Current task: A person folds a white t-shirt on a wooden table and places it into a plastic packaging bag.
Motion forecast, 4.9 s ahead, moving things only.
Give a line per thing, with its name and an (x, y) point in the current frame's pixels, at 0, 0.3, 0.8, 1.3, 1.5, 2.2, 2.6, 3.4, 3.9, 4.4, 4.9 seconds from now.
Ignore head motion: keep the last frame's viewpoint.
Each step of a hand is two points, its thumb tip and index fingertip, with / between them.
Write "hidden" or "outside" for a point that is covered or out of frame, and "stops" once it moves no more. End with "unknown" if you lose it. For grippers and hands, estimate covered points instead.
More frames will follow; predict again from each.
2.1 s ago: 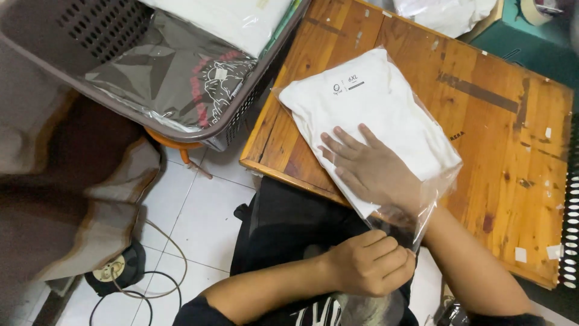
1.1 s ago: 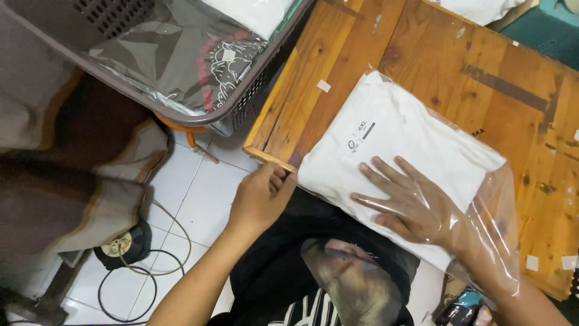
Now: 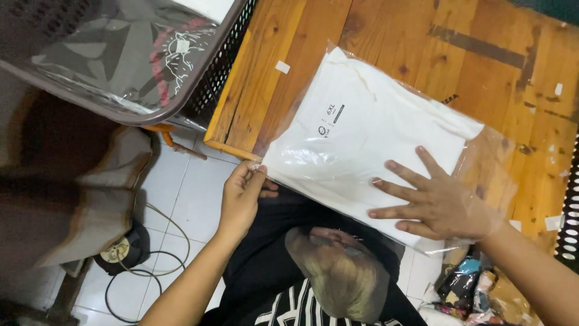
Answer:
folded white t-shirt: (371, 148) (349, 140) (342, 141) (351, 141) (350, 141) (349, 138) (349, 142) (338, 145) (333, 147) (351, 145) (349, 152)
clear plastic packaging bag: (385, 154) (363, 149) (358, 153) (364, 150) (363, 150) (365, 149) (364, 154) (353, 157) (350, 160) (364, 155) (363, 161)
left hand: (263, 168)/(267, 171) (255, 169)/(258, 168) (338, 227)/(327, 227) (430, 255)/(424, 260) (433, 250)/(423, 262) (458, 242)/(453, 254) (449, 284)/(444, 282) (452, 312)/(445, 293) (429, 321)/(438, 298) (298, 162)/(287, 116) (356, 87)/(355, 62)
right hand: (393, 222)/(367, 209) (369, 195)/(341, 178) (409, 171)/(420, 123) (420, 176)/(411, 128) (415, 174)/(403, 122) (397, 146)/(391, 99) (407, 148)/(408, 105) (340, 172)/(322, 129) (331, 183)/(313, 145) (383, 220)/(368, 192) (415, 171)/(423, 125)

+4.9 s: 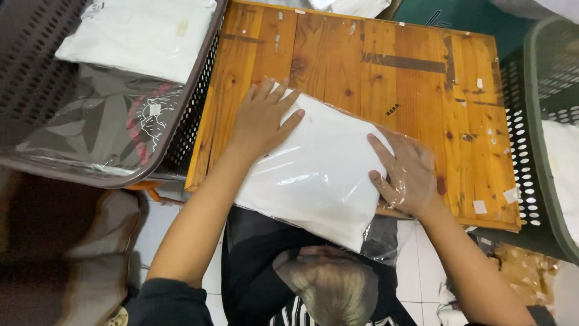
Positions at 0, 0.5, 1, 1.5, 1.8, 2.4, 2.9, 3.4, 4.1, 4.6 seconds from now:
folded white t-shirt: (312, 170) (321, 161) (310, 164) (310, 167) (310, 167) (306, 163) (298, 146) (290, 154) (282, 144) (290, 144)
clear plastic packaging bag: (326, 176) (334, 168) (322, 170) (322, 173) (323, 173) (319, 170) (309, 159) (299, 168) (286, 156) (299, 155)
left hand: (302, 115)/(299, 95) (264, 139)/(254, 110) (279, 243)/(292, 232) (282, 217)/(302, 214) (295, 219)/(304, 216) (286, 194)/(297, 188) (298, 240)/(254, 206) (322, 273)/(319, 276) (300, 283)/(294, 252) (240, 155)/(235, 127)
right hand: (371, 174)/(368, 134) (381, 232)/(373, 208) (388, 262)/(370, 230) (374, 264)/(359, 238) (366, 270)/(356, 232) (364, 274)/(356, 230) (342, 248)/(319, 226) (310, 233)/(287, 213) (287, 237)/(254, 204) (287, 242)/(261, 213)

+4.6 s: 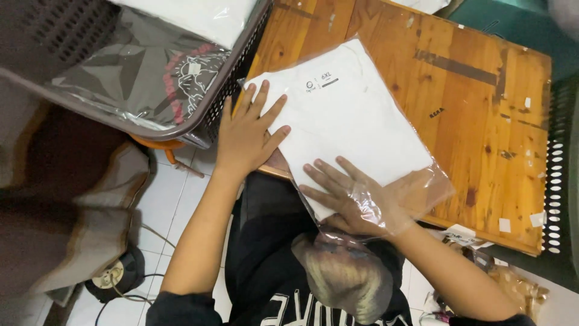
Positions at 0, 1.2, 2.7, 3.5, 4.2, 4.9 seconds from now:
folded white t-shirt: (342, 125) (348, 135) (342, 133) (345, 137) (338, 145) (344, 151)
clear plastic packaging bag: (349, 138) (356, 150) (348, 146) (348, 147) (338, 154) (344, 154)
left hand: (287, 127)/(285, 98) (281, 126)/(281, 79) (297, 117)/(274, 79) (331, 239)/(338, 236) (276, 227)/(283, 224) (266, 223)/(266, 224)
right hand: (320, 223)/(299, 189) (503, 212)/(486, 201) (376, 142)/(371, 104) (437, 157)/(439, 179) (416, 216)/(412, 222) (405, 233)/(407, 234)

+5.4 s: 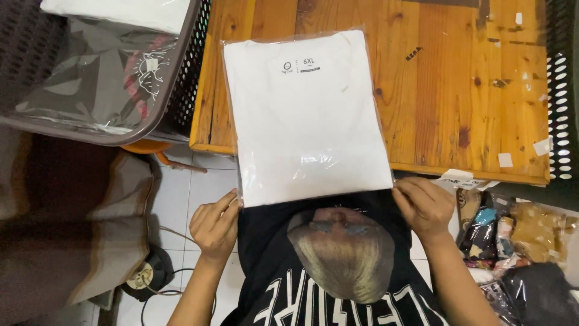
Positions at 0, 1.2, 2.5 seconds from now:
left hand: (237, 200)/(244, 201) (225, 178)/(259, 189) (245, 187)/(238, 171)
right hand: (392, 184)/(395, 185) (401, 161)/(375, 183) (387, 159)/(385, 166)

